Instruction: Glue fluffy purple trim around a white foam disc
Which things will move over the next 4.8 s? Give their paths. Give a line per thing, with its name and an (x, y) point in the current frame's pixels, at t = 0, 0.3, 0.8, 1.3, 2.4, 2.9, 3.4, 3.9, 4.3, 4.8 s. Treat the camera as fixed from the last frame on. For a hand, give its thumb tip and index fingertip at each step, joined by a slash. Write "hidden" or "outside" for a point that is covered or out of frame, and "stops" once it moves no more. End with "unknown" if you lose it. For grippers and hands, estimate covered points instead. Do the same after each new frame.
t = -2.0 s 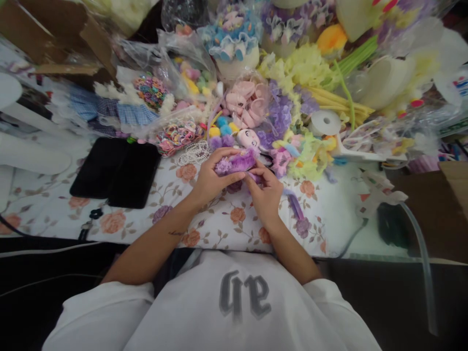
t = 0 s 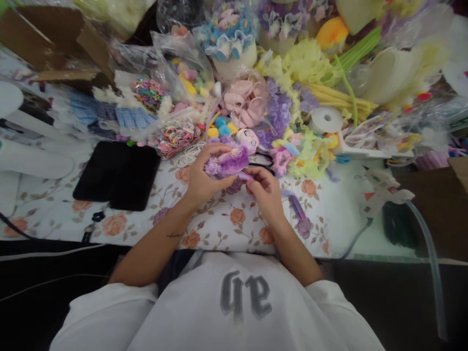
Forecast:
left hand: (239, 174)/(231, 152) (240, 175)/(234, 155) (241, 176)/(233, 152) (238, 174)/(237, 153) (242, 181)/(240, 153) (242, 180)/(240, 153) (242, 180)/(239, 155) stops
right hand: (247, 179)/(242, 175) (239, 177)/(243, 177) (245, 175)/(245, 175) (245, 177)/(242, 178) (246, 179)/(241, 179) (246, 179)/(243, 178) (245, 178)/(243, 178) (247, 177)/(243, 178) (245, 176)/(245, 177) (245, 176)/(254, 176)

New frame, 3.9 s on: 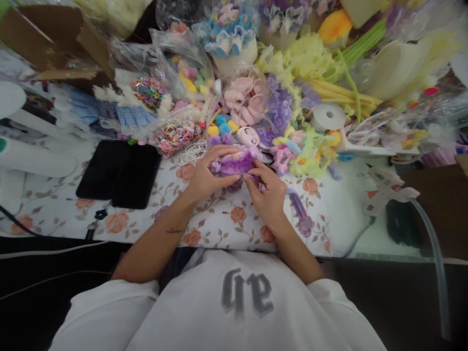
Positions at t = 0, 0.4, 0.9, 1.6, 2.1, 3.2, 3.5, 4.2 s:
white foam disc with fluffy purple trim: (234, 163) (234, 163) (237, 164) (237, 164) (239, 167) (243, 171) stops
left hand: (242, 178)/(239, 153) (243, 177)/(240, 154) (243, 179)/(240, 156) (243, 178)/(241, 155) (245, 184)/(245, 157) (247, 187)/(249, 162) stops
right hand: (247, 175)/(243, 176) (246, 174)/(245, 175) (245, 174)/(254, 174) (242, 175)/(260, 156) (242, 177)/(252, 160) (244, 180)/(253, 164) stops

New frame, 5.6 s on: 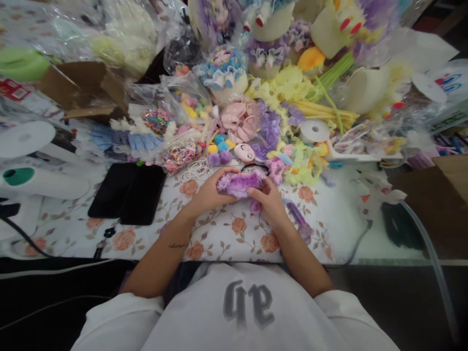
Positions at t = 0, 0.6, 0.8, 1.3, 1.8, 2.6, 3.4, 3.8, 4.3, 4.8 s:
white foam disc with fluffy purple trim: (241, 182) (241, 183) (239, 183) (239, 185) (241, 182) (241, 184) (241, 184) (241, 183) (236, 177) (223, 170)
left hand: (239, 197)/(241, 172) (245, 197)/(244, 174) (243, 198)/(244, 174) (242, 198)/(242, 175) (244, 196)/(245, 173) (240, 197)/(243, 173) (241, 199)/(245, 172) (241, 198)/(244, 174) (228, 186)/(230, 166) (225, 172)/(219, 168)
right hand: (246, 188)/(250, 176) (240, 191)/(250, 176) (240, 192)/(249, 175) (239, 194)/(248, 176) (241, 191)/(250, 176) (243, 192)/(250, 176) (245, 191)/(251, 176) (242, 190)/(250, 176) (237, 194)/(249, 172) (242, 192)/(249, 176)

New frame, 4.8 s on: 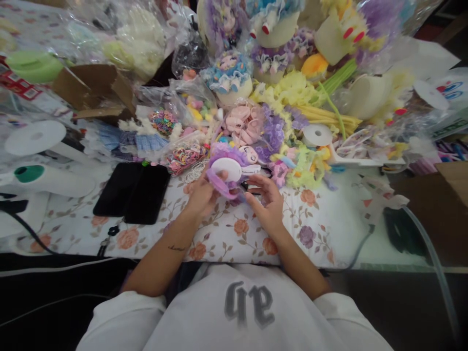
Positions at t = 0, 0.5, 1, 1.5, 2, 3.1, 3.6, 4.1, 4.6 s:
white foam disc with fluffy purple trim: (227, 171) (233, 173) (238, 180) (241, 181) (239, 180) (232, 174) (239, 179) (243, 184) (241, 184)
left hand: (230, 173)/(224, 169) (239, 179)/(227, 161) (243, 188)/(239, 171) (246, 198)/(239, 164) (243, 192)/(237, 171) (231, 187)/(228, 166) (230, 189)/(235, 167) (233, 193)/(243, 173) (245, 189)/(245, 172)
right hand: (245, 193)/(253, 177) (251, 189)/(257, 183) (240, 189)/(249, 163) (243, 192)/(248, 169) (242, 189)/(253, 165) (295, 210)/(290, 209) (254, 192)/(256, 177) (244, 183)/(249, 172) (245, 181)/(250, 173)

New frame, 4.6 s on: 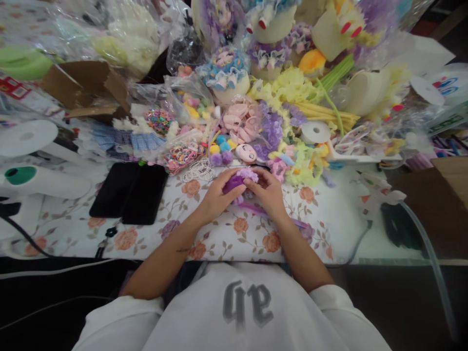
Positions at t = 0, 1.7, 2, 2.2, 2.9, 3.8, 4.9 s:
white foam disc with fluffy purple trim: (240, 182) hidden (228, 171) (225, 170) (224, 173) (225, 176) (225, 177)
white hot glue gun: (380, 193) (380, 193) (379, 193) (374, 193) (256, 207) (248, 209) (247, 209)
right hand: (244, 179)/(249, 171) (365, 205)/(371, 202) (361, 205)/(370, 204) (359, 203)/(364, 207) (253, 223)/(250, 223) (249, 223)/(251, 233) (249, 221)/(251, 233)

